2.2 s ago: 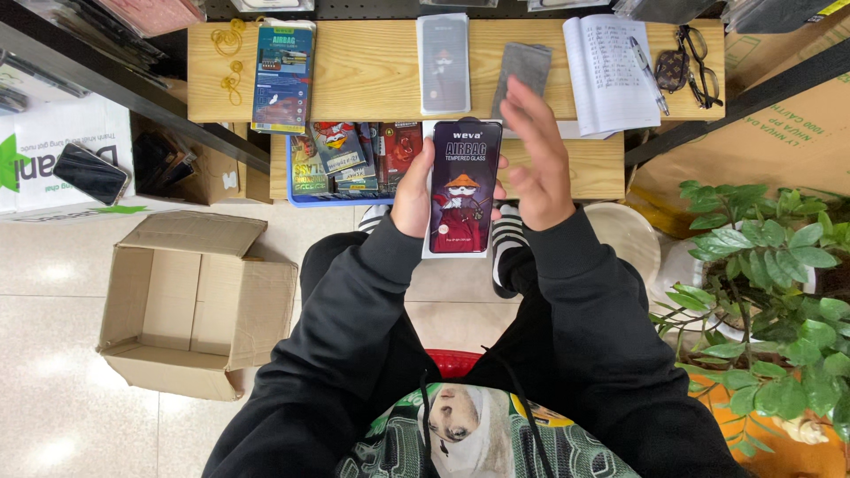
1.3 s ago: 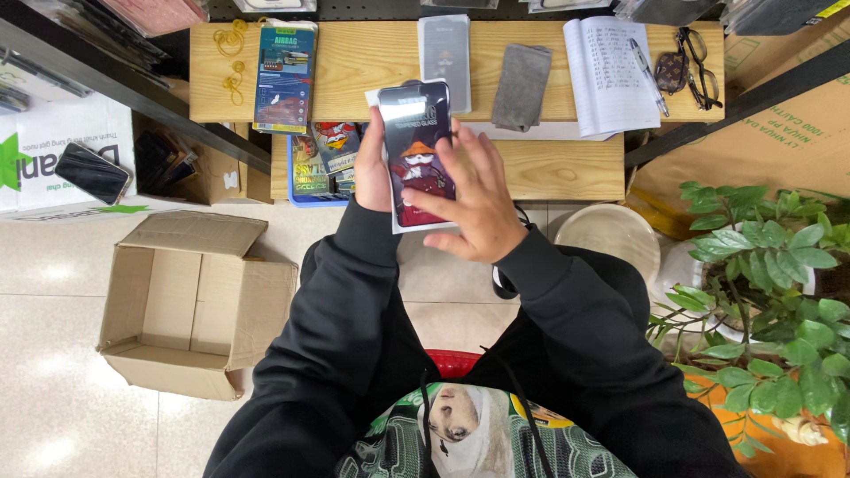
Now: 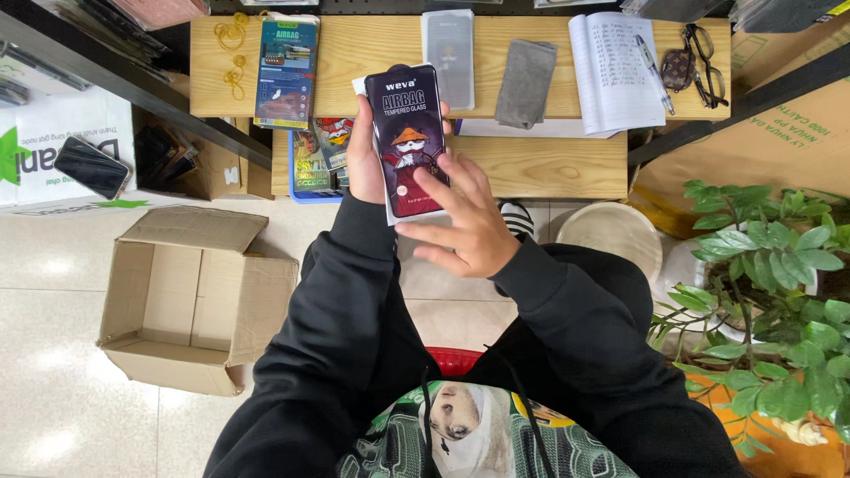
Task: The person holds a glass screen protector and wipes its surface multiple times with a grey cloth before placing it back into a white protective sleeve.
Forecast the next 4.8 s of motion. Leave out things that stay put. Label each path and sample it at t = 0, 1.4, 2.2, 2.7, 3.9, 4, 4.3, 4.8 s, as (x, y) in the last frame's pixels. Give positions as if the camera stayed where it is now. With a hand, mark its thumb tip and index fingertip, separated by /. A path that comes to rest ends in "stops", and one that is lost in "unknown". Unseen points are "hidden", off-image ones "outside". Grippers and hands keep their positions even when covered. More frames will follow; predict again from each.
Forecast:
glass screen protector with dark printed backing: (410, 141) (456, 174) (435, 156) (472, 188) (454, 183) (444, 175) (424, 153) (398, 125)
white protective sleeve: (400, 150) (445, 177) (425, 162) (464, 187) (462, 176) (462, 170) (444, 150) (388, 125)
left hand: (356, 97)/(431, 94) (416, 118)/(471, 117) (390, 97)/(459, 99) (453, 139)/(491, 132) (426, 122)/(466, 124) (427, 128)/(469, 129) (403, 107)/(450, 114) (350, 93)/(403, 63)
right hand: (414, 253)/(395, 233) (452, 228)/(426, 175) (430, 257)/(403, 201) (477, 202)/(462, 131) (484, 219)/(475, 142) (475, 234)/(459, 161) (461, 254)/(436, 191) (474, 246)/(449, 186)

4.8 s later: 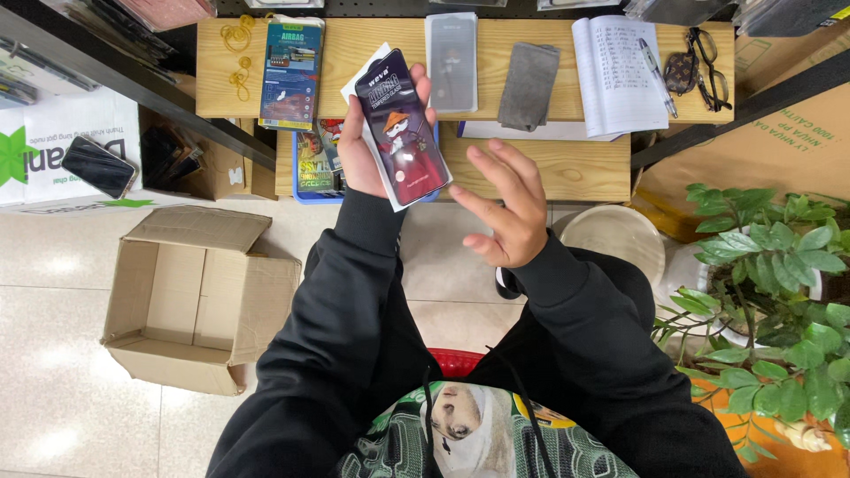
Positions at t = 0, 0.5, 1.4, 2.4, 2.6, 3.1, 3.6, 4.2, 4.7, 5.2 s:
glass screen protector with dark printed backing: (401, 127) (419, 140) (426, 145) (480, 184) (479, 184) (505, 170) (533, 169) (534, 170) (512, 170) (495, 149)
white protective sleeve: (392, 127) (409, 144) (409, 153) (474, 171) (473, 170) (455, 161) (443, 168) (446, 170) (451, 169) (490, 151)
left hand: (354, 95)/(407, 66) (368, 97)/(391, 61) (395, 102)/(408, 72) (498, 192)/(482, 107) (501, 201)/(479, 108) (470, 146)/(469, 98) (435, 130)/(451, 95) (433, 131)/(453, 99) (440, 135)/(452, 115) (503, 170)/(504, 119)
right hand: (475, 248)/(451, 188) (443, 258)/(420, 209) (444, 251)/(427, 215) (507, 181)/(491, 126) (501, 177)/(495, 117) (541, 152)/(518, 103) (588, 124)/(522, 99) (596, 128)/(525, 103) (553, 134)/(516, 97) (497, 148)/(521, 103)

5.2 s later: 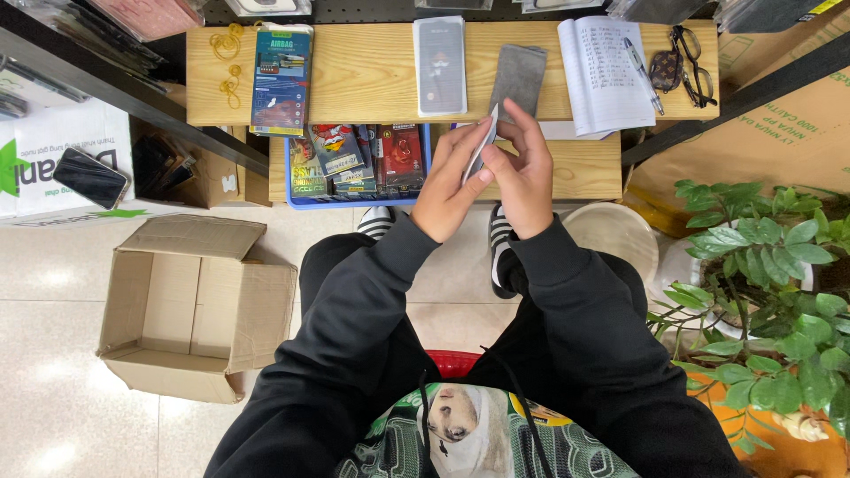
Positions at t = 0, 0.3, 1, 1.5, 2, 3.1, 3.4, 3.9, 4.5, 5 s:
glass screen protector with dark printed backing: (483, 149) (461, 165) (435, 163) (435, 156) (476, 183) (472, 195) (474, 191) (477, 184) (446, 154) (399, 133)
white protective sleeve: (478, 151) (452, 163) (428, 159) (430, 153) (465, 176) (465, 168) (465, 162) (465, 172) (419, 128) (378, 119)
grey cloth: (518, 82) (518, 82) (513, 103) (521, 122) (519, 147) (495, 145) (507, 137) (521, 117) (455, 167) (417, 232)
left hand: (491, 169)/(491, 119) (430, 141)/(483, 132) (389, 131)/(464, 132) (397, 124)/(459, 123) (459, 153)/(487, 140) (474, 160)/(485, 136) (470, 158)/(480, 134) (467, 152)/(490, 149) (424, 137)/(464, 134) (358, 103)/(412, 89)
right hand: (485, 148)/(508, 103) (546, 103)/(527, 91) (507, 120)/(522, 120) (530, 122)/(538, 102) (521, 125)/(535, 122) (501, 132)/(520, 139) (509, 129)/(527, 135) (520, 125)/(533, 131) (441, 195)/(433, 178) (423, 236)/(419, 225)

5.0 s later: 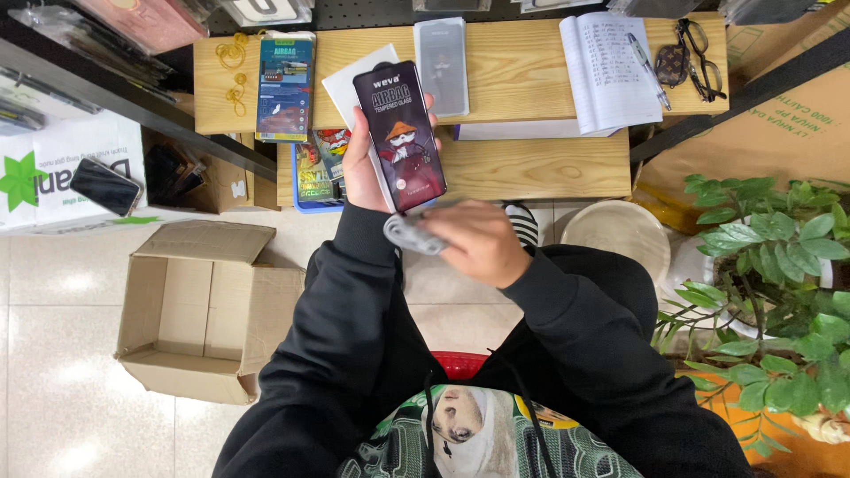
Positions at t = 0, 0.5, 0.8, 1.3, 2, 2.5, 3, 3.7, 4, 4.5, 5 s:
glass screen protector with dark printed backing: (400, 135) (423, 148) (454, 160) (461, 181) (396, 123) (398, 123) (392, 133) (457, 164) (468, 174) (445, 158) (431, 156)
white protective sleeve: (379, 122) (409, 133) (442, 149) (443, 163) (376, 112) (379, 114) (373, 119) (444, 159) (455, 165) (431, 147) (418, 145)
grey cloth: (418, 234) (520, 162) (540, 133) (473, 137) (416, 204) (415, 212) (496, 154) (453, 155) (488, 121) (538, 120) (534, 116)
left hand: (358, 107)/(412, 91) (380, 114)/(447, 106) (430, 130)/(471, 121) (450, 142)/(467, 124) (358, 106)/(409, 81) (355, 108)/(416, 87) (344, 108)/(410, 82) (428, 136)/(458, 124) (451, 142)/(481, 130) (405, 128)/(468, 115) (387, 125)/(458, 114)
right hand: (425, 237)/(421, 226) (522, 144)/(536, 118) (542, 134)/(562, 118) (479, 158)/(471, 136) (428, 217)/(405, 214) (416, 222)/(404, 218) (510, 161)/(516, 147) (464, 160)/(451, 144) (495, 132)/(497, 110) (563, 104)/(552, 101) (561, 87)/(555, 95)

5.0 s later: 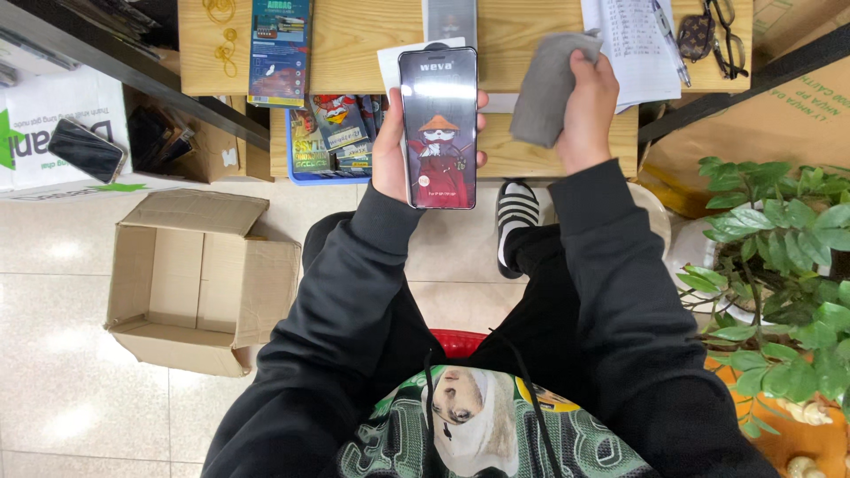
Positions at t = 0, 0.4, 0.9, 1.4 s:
glass screen protector with dark printed backing: (440, 127) (437, 124) (421, 118) (417, 113)
white protective sleeve: (426, 116) (423, 114) (404, 107) (401, 100)
grey cloth: (550, 88) (533, 46) (525, 46) (525, 46)
left hand: (394, 91)/(470, 82) (391, 89)/(468, 75) (372, 85)/(452, 72) (367, 80)/(444, 60)
right hand: (580, 57)/(572, 65) (555, 51)/(573, 23) (474, 183)/(471, 187) (487, 179)/(482, 187)

